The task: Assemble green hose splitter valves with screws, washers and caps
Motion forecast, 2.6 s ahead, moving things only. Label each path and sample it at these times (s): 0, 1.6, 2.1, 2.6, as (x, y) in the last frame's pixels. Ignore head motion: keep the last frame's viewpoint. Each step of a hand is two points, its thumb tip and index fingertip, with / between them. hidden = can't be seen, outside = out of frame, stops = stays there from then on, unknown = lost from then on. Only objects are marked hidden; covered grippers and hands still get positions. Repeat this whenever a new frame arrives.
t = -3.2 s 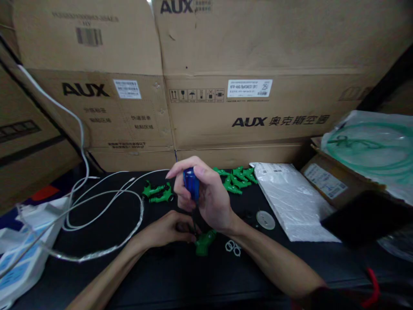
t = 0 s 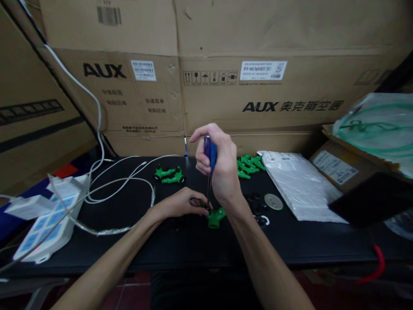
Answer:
blue-handled screwdriver: (210, 164) hidden (213, 158) (206, 156)

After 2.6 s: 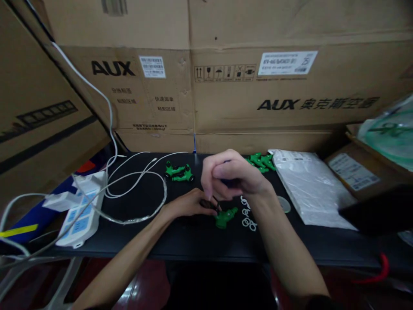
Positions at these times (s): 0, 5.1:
blue-handled screwdriver: (226, 183) (223, 160)
right hand: (214, 175)/(214, 195) (201, 153)/(209, 175)

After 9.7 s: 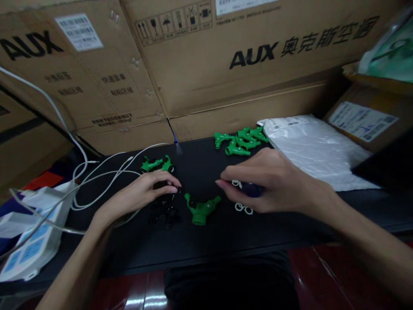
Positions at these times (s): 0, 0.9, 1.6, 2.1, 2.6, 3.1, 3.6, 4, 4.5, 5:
blue-handled screwdriver: (254, 189) (230, 178) (238, 185) (235, 189) (234, 190) (233, 191) (236, 196) (230, 199) (229, 195) (231, 192)
small black valve knob: hidden (198, 180) (208, 194) (214, 197) (212, 202) (210, 200) (208, 197) hidden hidden hidden
left hand: (178, 189)/(182, 188) (200, 185)/(198, 177) (204, 198)/(212, 194) (208, 210)/(217, 208) (209, 211)/(219, 199) (208, 208)/(217, 205) (207, 209)/(212, 181) (198, 228)/(206, 195) (183, 190)/(189, 186) (172, 199)/(170, 194)
right hand: (223, 184)/(231, 193) (207, 182)/(203, 177) (216, 192)/(215, 188) (221, 201)/(217, 197) (222, 196)/(217, 198) (224, 195)/(217, 199) (218, 201)/(204, 199) (225, 200)/(207, 205) (218, 201)/(207, 208) (215, 203)/(200, 197)

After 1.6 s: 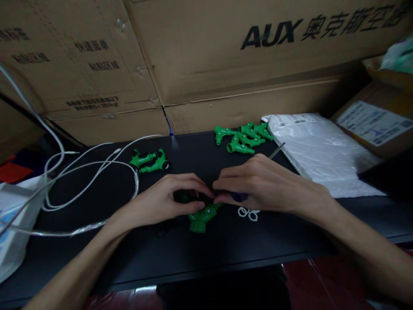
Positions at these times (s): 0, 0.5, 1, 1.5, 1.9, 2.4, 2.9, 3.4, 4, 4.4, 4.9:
blue-handled screwdriver: (245, 189) (238, 193) (237, 193) (236, 194) (242, 202) (234, 204) (233, 200) (236, 197) (244, 190) hidden hidden
small black valve knob: (209, 199) (216, 202) (213, 207) (211, 205) (209, 203) hidden hidden hidden hidden hidden hidden
left hand: (205, 204)/(214, 199) (209, 218)/(219, 216) (211, 220)/(221, 204) (210, 216)/(219, 211) (208, 216)/(214, 183) (197, 239)/(207, 198) (180, 194)/(187, 188) (166, 200)/(163, 195) (168, 193)/(171, 191) (206, 196)/(212, 197) (209, 205)/(214, 204)
right hand: (219, 197)/(218, 191) (222, 205)/(217, 201) (223, 199)/(218, 201) (226, 199)/(217, 203) (221, 207)/(205, 204) (227, 205)/(207, 210) (219, 206)/(207, 214) (217, 209)/(199, 201) (215, 206)/(204, 195) unknown

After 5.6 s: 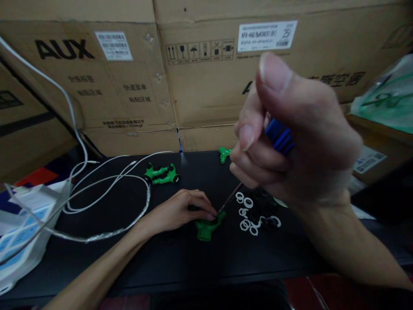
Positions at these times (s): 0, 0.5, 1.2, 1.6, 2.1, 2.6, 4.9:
blue-handled screwdriver: hidden (246, 153) (219, 170) (216, 158) (223, 151) (228, 152) (209, 135)
left hand: (214, 218)/(218, 221) (213, 218)/(217, 221) (216, 237)/(224, 218) (216, 232)/(220, 219) stops

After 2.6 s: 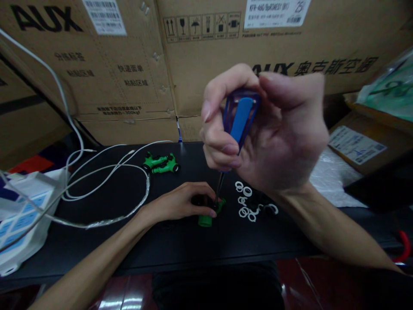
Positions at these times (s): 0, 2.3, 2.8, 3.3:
blue-handled screwdriver: (236, 131) (215, 111) (229, 123) (227, 100)
right hand: (235, 80)/(226, 112) (175, 96)/(169, 118) (204, 58)/(204, 119) unknown

